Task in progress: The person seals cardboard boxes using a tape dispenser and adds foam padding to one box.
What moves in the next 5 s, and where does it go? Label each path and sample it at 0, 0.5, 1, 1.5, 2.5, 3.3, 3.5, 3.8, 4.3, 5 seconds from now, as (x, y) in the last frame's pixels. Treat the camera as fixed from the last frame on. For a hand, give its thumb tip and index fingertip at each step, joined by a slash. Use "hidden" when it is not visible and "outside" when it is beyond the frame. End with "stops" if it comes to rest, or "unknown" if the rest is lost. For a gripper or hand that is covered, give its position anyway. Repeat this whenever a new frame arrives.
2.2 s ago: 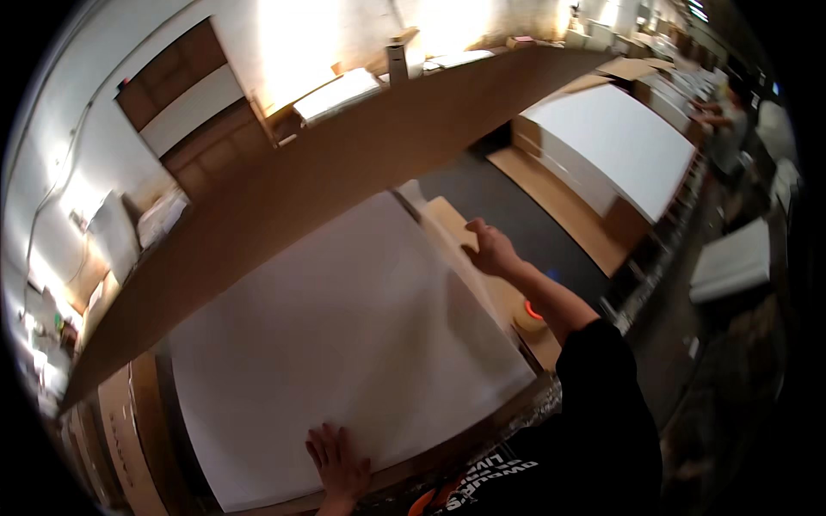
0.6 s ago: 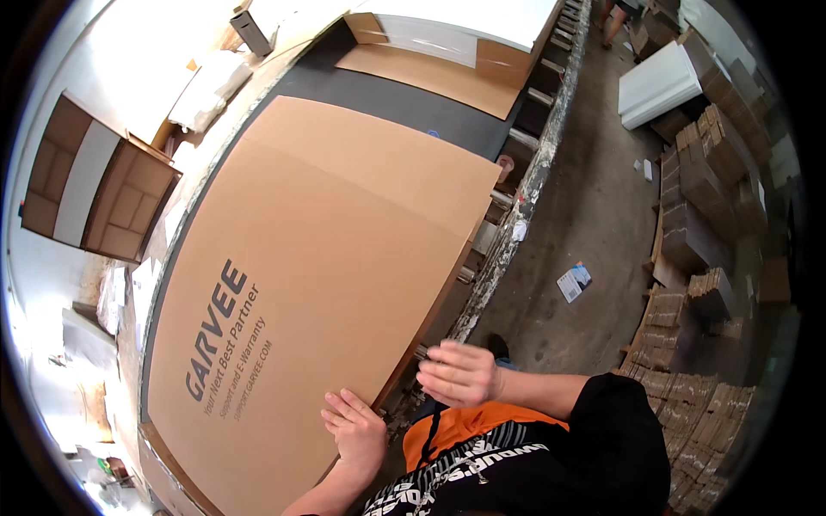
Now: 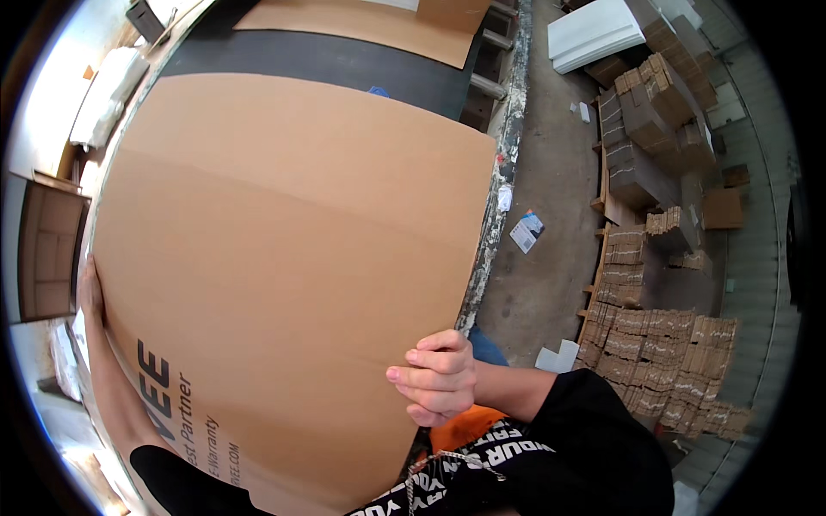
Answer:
large GARVEE cardboard box: (277, 284) (238, 322) (229, 360) stops
blue and orange tape dispenser: (378, 93) (378, 93) (347, 138) (304, 423) (491, 464) outside outside outside outside outside
left hand: (88, 252)/(108, 256) (426, 445)/(362, 397) (396, 436)/(351, 398) (380, 417)/(313, 398) (391, 429)/(319, 426) outside/(339, 513) outside/(341, 515) outside outside outside
right hand: (413, 405)/(405, 383) (433, 350)/(441, 341) (344, 166)/(347, 154) (316, 319)/(211, 281) (488, 400)/(461, 375) outside (405, 505)/(399, 491) (412, 507)/(404, 497) outside outside

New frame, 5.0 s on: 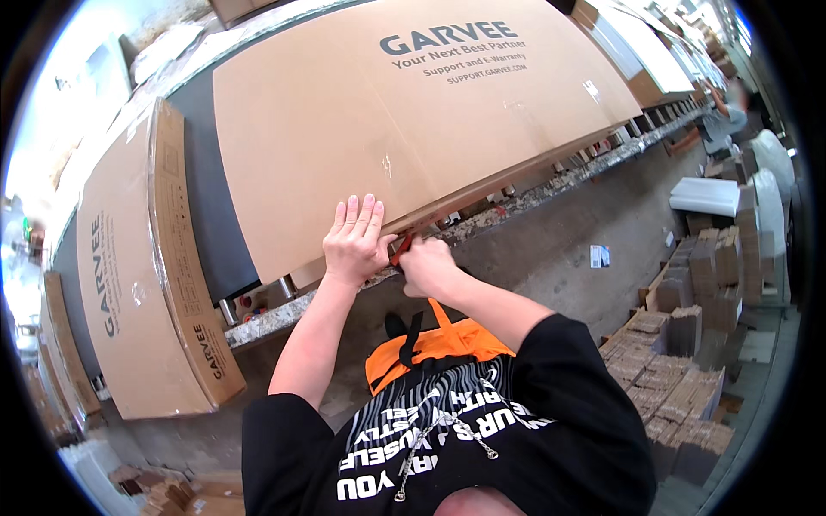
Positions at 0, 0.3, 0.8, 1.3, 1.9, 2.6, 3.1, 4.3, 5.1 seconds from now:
blue and orange tape dispenser: (405, 249) (481, 244) (491, 233) (466, 222) (494, 209) (504, 204) (488, 213) (434, 200) (420, 210)
left hand: (385, 234)/(378, 201) (396, 208)/(392, 212) (438, 221)/(444, 218) (410, 227)/(421, 219) (447, 211)/(465, 209) (458, 204)/(479, 212) (408, 218)/(421, 218) (268, 267)/(267, 271) (300, 246)/(279, 226)
right hand: (418, 280)/(414, 263) (503, 261)/(476, 239) (517, 234)/(492, 230) (499, 221)/(470, 217) (516, 217)/(494, 197) (527, 215)/(498, 163) (519, 219)/(494, 226) (480, 203)/(440, 206) (475, 219)/(435, 215)

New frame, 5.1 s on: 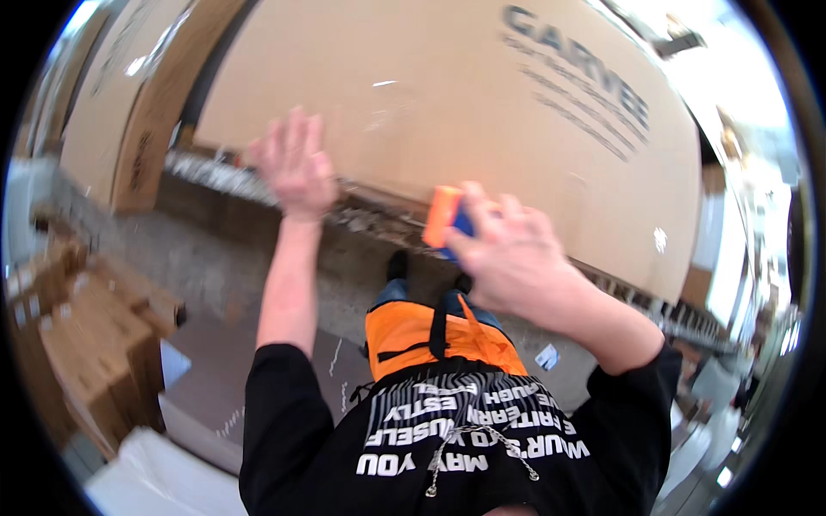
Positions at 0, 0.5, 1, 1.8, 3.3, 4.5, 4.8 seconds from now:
large GARVEE cardboard box: (471, 110) (471, 110) (471, 110) (471, 110) (473, 84) (491, 152) (470, 149)
blue and orange tape dispenser: (452, 223) (619, 275) (653, 297) (677, 304) (530, 204) stops
left hand: (315, 153)/(312, 119) (318, 157)/(307, 123) (607, 272)/(622, 232) (358, 202)/(359, 115) (589, 237)/(592, 201) (390, 283)/(406, 246) (368, 275)/(378, 251)
right hand: (490, 272)/(459, 236) (592, 300)/(589, 278) (617, 298)/(620, 287) (655, 299)/(663, 271) (630, 120)/(648, 120) (568, 271)/(591, 276) (545, 282)/(560, 275)

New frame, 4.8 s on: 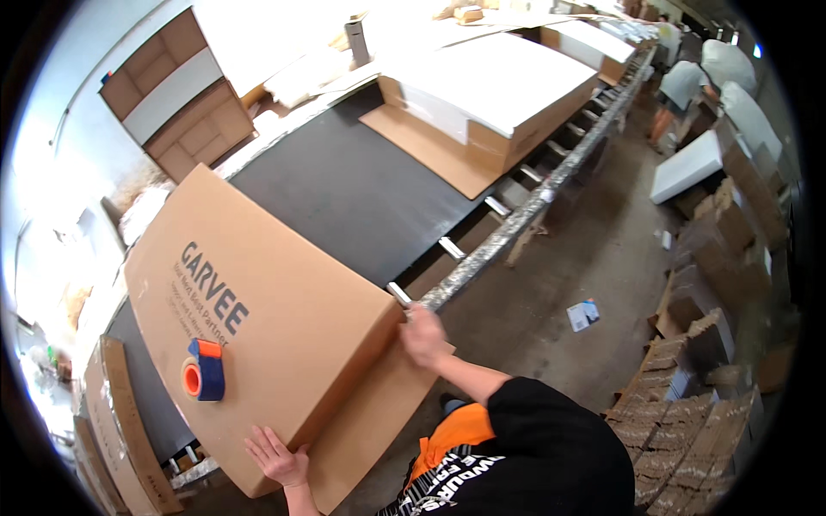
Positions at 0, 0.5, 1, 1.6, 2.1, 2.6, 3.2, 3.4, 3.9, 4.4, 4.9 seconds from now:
large GARVEE cardboard box: (258, 335) (255, 321) (235, 336) stops
blue and orange tape dispenser: (203, 372) (203, 372) (197, 362) (283, 306) (374, 374) (385, 465) (262, 506) (302, 479) (405, 433) (384, 324) (314, 419)
left hand: (301, 444)/(263, 428) (341, 412)/(307, 369) (361, 374)/(331, 340) (357, 361)/(325, 324) (345, 357)/(347, 296) (278, 467)/(245, 429) (275, 467)/(227, 437) (273, 471)/(228, 441) (336, 391)/(344, 360) (329, 382)/(301, 339) (363, 353)/(358, 346)
right hand: (414, 325)/(424, 304) (372, 317)/(370, 314) (203, 357)/(234, 337) (324, 293)/(321, 263) (394, 360)/(396, 349) (406, 449)/(403, 430) (284, 488)/(289, 478) (309, 483)/(309, 474) (420, 431)/(413, 409) (415, 319)/(396, 315) (331, 429)/(337, 394)

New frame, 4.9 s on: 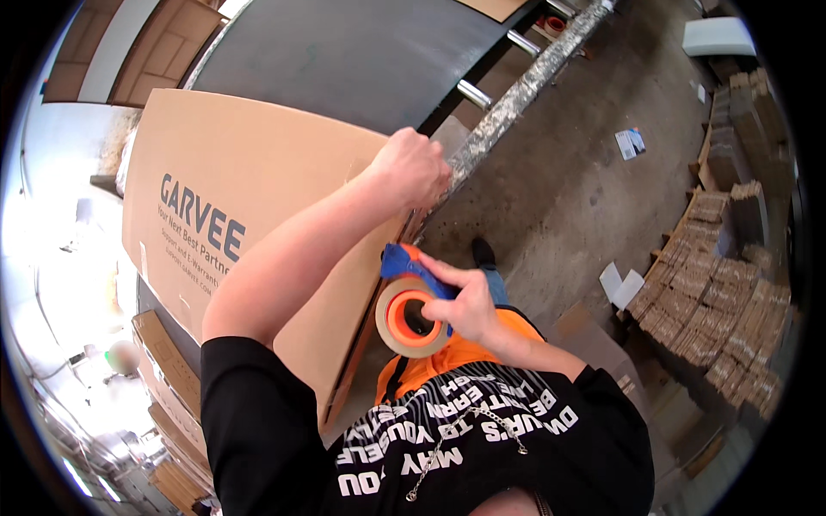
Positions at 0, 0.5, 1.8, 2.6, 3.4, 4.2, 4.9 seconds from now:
large GARVEE cardboard box: (258, 232) (258, 232) (258, 232) (258, 232) (258, 232) (258, 232) (236, 283)
blue and orange tape dispenser: (413, 303) (376, 395) (321, 382) (481, 388) (425, 222) (392, 352) (381, 230)
left hand: (443, 193)/(431, 186) (372, 333)/(367, 316) (317, 410)/(321, 388) (385, 283)/(391, 242) (401, 233)/(371, 182) (368, 209)/(360, 200) (275, 407)/(274, 402)
right hand: (430, 306)/(424, 257) (370, 421)/(361, 386) (323, 421)/(322, 400) (484, 412)/(495, 380) (446, 196)/(403, 200) (425, 357)/(381, 327) (374, 266)/(372, 217)

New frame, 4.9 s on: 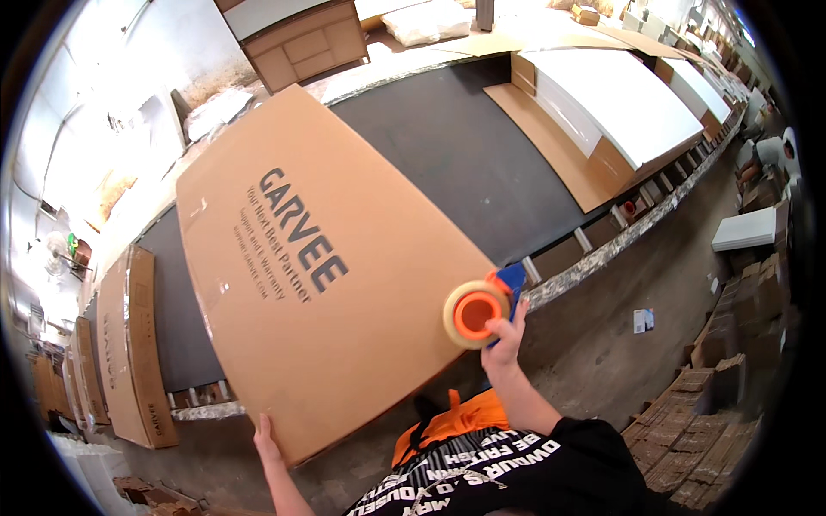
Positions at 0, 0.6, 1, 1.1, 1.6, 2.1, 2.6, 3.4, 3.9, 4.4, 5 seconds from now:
large GARVEE cardboard box: (329, 277) (350, 206) (348, 211) (340, 213) (351, 207) (342, 200) (333, 233) (349, 228) (362, 268) (345, 271) (338, 275)
blue and orange tape dispenser: (483, 307) (443, 119) (438, 197) (406, 108) stops
left hand: (264, 411)/(260, 406) (473, 336)/(441, 319) (226, 306)/(231, 315) (199, 300)/(207, 305) (189, 312)/(198, 309) (315, 393)/(321, 391) (214, 257)/(202, 254) (201, 235)/(202, 244) (222, 343)/(224, 352) (270, 404)/(243, 401) (364, 400)/(352, 360)
right hand: (498, 324)/(506, 289) (470, 116)/(468, 111) (441, 189)/(452, 170) (476, 228)/(496, 203) (499, 257)/(515, 237) (455, 98)/(465, 91) (424, 152)/(430, 124) (356, 286)/(363, 263) (436, 267)/(465, 229) (469, 370)/(447, 331) (544, 361)/(525, 356)

